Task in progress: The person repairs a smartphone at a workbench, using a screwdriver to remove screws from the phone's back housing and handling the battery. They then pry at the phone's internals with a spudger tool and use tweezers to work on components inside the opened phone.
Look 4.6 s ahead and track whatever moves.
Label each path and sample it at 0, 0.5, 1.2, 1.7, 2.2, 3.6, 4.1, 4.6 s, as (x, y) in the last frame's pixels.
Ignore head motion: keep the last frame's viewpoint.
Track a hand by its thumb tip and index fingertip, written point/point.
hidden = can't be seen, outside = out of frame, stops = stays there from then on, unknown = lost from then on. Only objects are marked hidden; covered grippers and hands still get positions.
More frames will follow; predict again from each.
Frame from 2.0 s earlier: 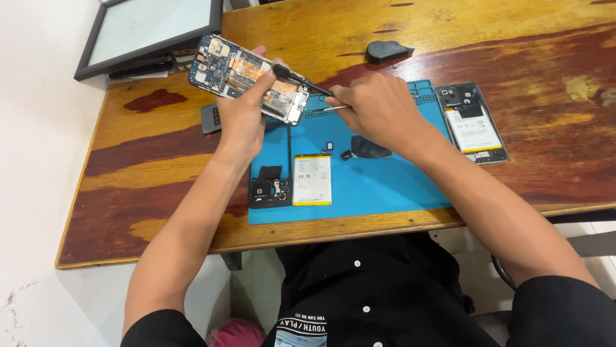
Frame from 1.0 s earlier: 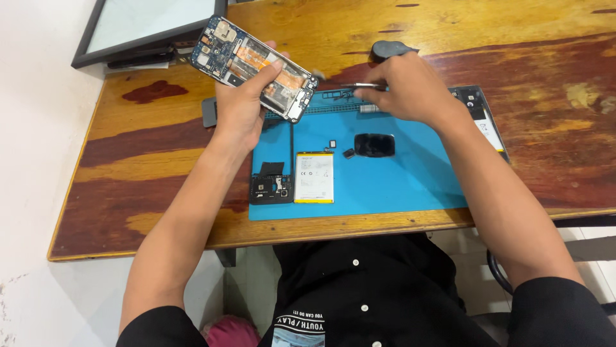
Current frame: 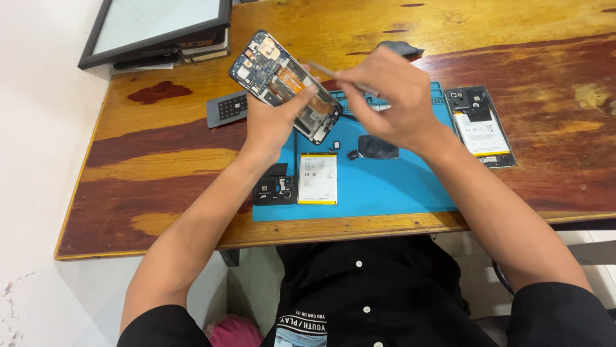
opened smartphone with exposed circuit board: (286, 87) (269, 80) (263, 76) (267, 77) (272, 81) (279, 89) (270, 93) (264, 90)
metal tweezers: (339, 77) (313, 91) (303, 87) (308, 84) (312, 87) (321, 84) (328, 76) (360, 104)
left hand: (313, 90)/(306, 69) (279, 70)/(282, 55) (270, 67)/(275, 53) (274, 66)/(280, 53) (281, 68)/(282, 58) (284, 88)/(285, 54) (276, 97)/(281, 59) (270, 86)/(277, 51)
right hand: (346, 83)/(341, 75) (332, 111)/(319, 95) (325, 120)/(305, 96) (328, 110)/(308, 88) (327, 108)/(311, 92) (335, 92)/(332, 101) (346, 84)/(344, 93) (367, 124)/(376, 115)

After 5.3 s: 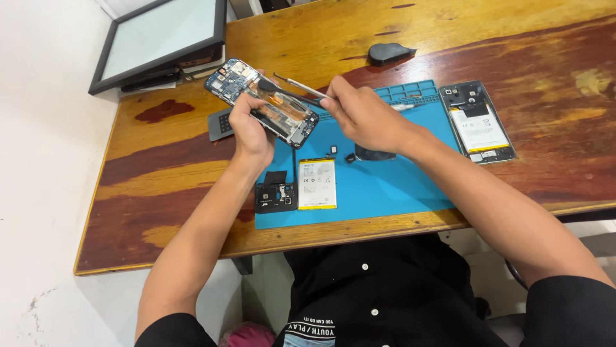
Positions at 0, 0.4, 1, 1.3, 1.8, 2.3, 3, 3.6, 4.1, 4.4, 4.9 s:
opened smartphone with exposed circuit board: (262, 102) (262, 103) (248, 98) (258, 103) (203, 85) (216, 88) (225, 93) (253, 102) (241, 99) (207, 85) (215, 86)
black cleaning brush: (303, 99) (304, 93) (305, 97) (304, 94) (297, 92) (292, 97) (296, 100) (284, 114) (281, 119) (291, 106) (288, 117)
metal tweezers: (308, 90) (310, 94) (309, 98) (310, 95) (310, 92) (299, 99) (306, 101) (297, 112) (291, 114) (305, 99) (299, 112)
left hand: (259, 88)/(266, 61) (257, 88)/(266, 71) (244, 85)/(247, 57) (254, 93)/(261, 62) (197, 80)/(192, 38) (211, 88)/(211, 47) (175, 79)/(220, 54) (182, 84)/(259, 70) (169, 90)/(245, 60) (192, 83)/(205, 35) (213, 93)/(214, 36)
right hand: (324, 103)/(334, 100) (319, 104)/(337, 98) (320, 109)/(336, 100) (319, 108)/(335, 101) (319, 108)/(335, 104) (313, 112)/(331, 107) (316, 112)/(333, 106) (306, 124)/(321, 121) (306, 127)/(319, 124) (314, 115)/(330, 115) (310, 123)/(324, 122)

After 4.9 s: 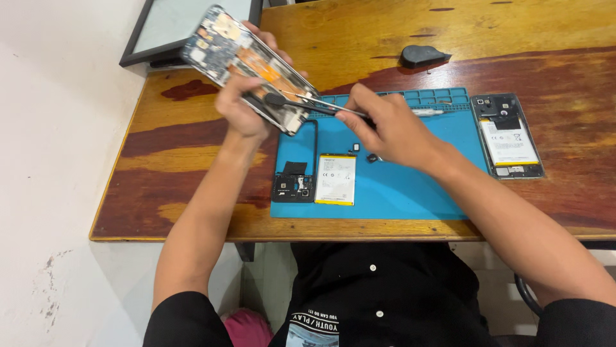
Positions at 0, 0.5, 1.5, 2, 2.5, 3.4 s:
opened smartphone with exposed circuit board: (250, 70) (261, 80) (250, 77) (253, 76) (259, 78) (283, 93)
black cleaning brush: (318, 109) (312, 114) (313, 108) (321, 100) (314, 117) (332, 129)
metal tweezers: (329, 105) (318, 109) (319, 106) (330, 90) (320, 113) (346, 118)
left hand: (248, 77)/(255, 20) (202, 66)/(270, 41) (179, 64)/(257, 38) (181, 56)/(257, 30) (245, 71)/(267, 34) (281, 101)/(314, 63)
right hand: (339, 118)/(353, 118) (334, 124)/(349, 121) (335, 120)/(351, 118) (347, 107)/(362, 110) (337, 125)/(351, 125) (355, 125)/(367, 116)

